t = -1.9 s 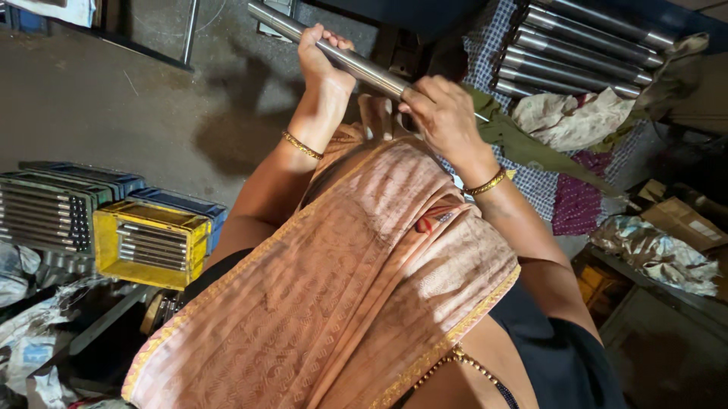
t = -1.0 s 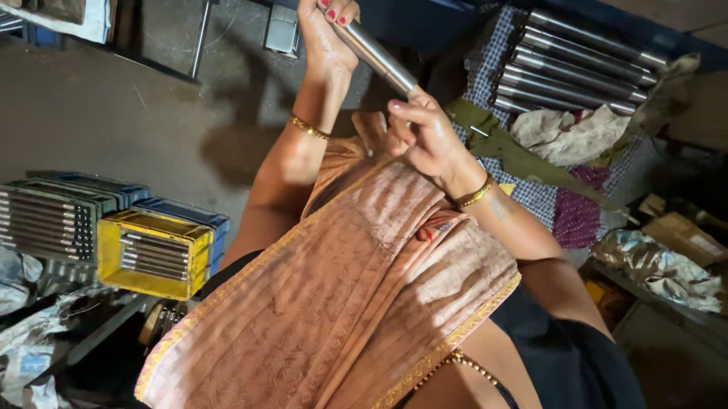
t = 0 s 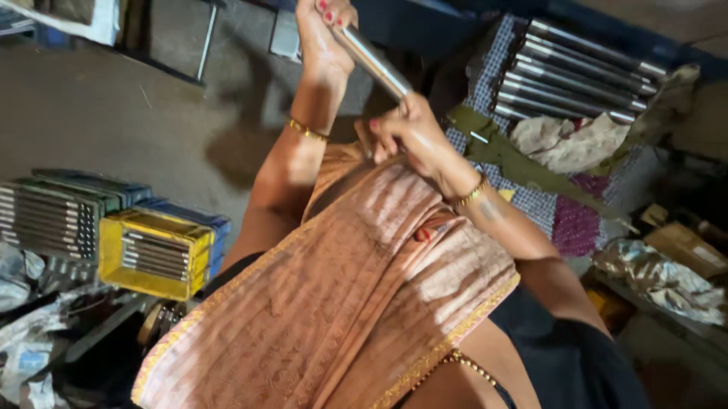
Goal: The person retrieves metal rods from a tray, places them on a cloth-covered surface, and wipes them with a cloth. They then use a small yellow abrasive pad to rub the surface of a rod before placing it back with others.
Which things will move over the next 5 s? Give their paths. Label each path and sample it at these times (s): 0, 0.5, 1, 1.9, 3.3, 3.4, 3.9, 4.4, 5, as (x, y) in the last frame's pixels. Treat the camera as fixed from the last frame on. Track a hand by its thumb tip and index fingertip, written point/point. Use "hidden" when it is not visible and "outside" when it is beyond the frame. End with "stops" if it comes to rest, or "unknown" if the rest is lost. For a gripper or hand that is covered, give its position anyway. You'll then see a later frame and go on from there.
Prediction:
shiny steel rod: (347, 38) (344, 38) (341, 38) (352, 37) (334, 43) (340, 43) (330, 39) stops
left hand: outside/(315, 7) outside/(315, 5) outside/(313, 10) outside/(339, 18) outside/(326, 31) outside/(330, 25) (335, 3)/(329, 36) outside/(334, 2) (350, 9)/(338, 14)
right hand: (377, 126)/(376, 94) (387, 109)/(390, 96) (390, 103)/(395, 102) (393, 108)/(390, 84) (362, 127)/(360, 93) (362, 130)/(360, 90) (374, 125)/(373, 93) (362, 106)/(358, 100) (379, 118)/(375, 93)

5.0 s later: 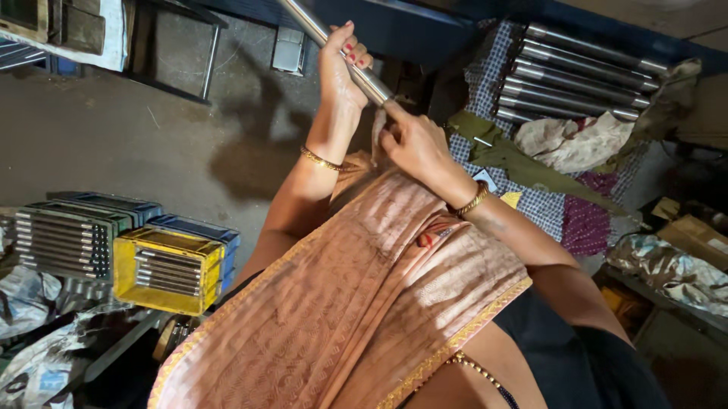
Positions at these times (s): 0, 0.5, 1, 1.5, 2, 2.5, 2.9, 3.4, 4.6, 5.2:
shiny steel rod: (336, 51) (339, 51) (335, 48) (337, 65) (308, 69) (276, 100) (265, 95) (332, 116) (556, 206) (526, 225)
left hand: (350, 24)/(339, 30) (346, 21)/(339, 28) (342, 14)/(333, 21) (335, 29)/(330, 46) (308, 37)/(307, 60) (275, 63)/(275, 86) (274, 67)/(273, 88) (333, 94)/(354, 120) (578, 203)/(567, 213) (529, 252)/(532, 247)
right hand: (383, 128)/(378, 104) (367, 142)/(362, 100) (374, 144)/(366, 89) (386, 109)/(383, 101) (341, 137)/(340, 122) (301, 161)/(290, 130) (307, 159)/(300, 131) (339, 144)/(357, 151) (552, 211)/(555, 220) (512, 261)/(527, 249)

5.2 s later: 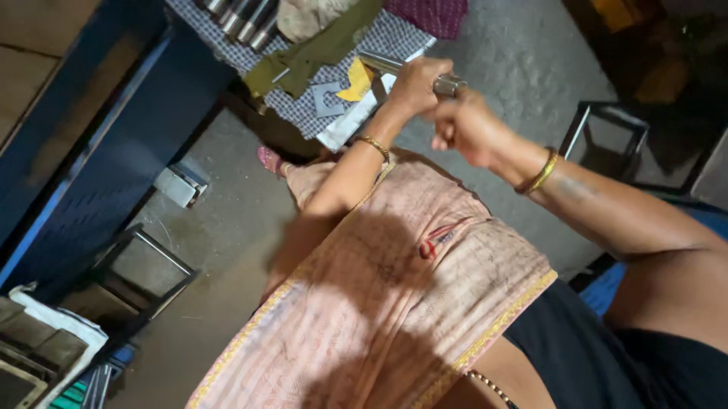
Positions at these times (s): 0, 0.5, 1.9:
right hand: (434, 113)/(433, 88) (478, 110)/(467, 92) (421, 88)/(416, 94)

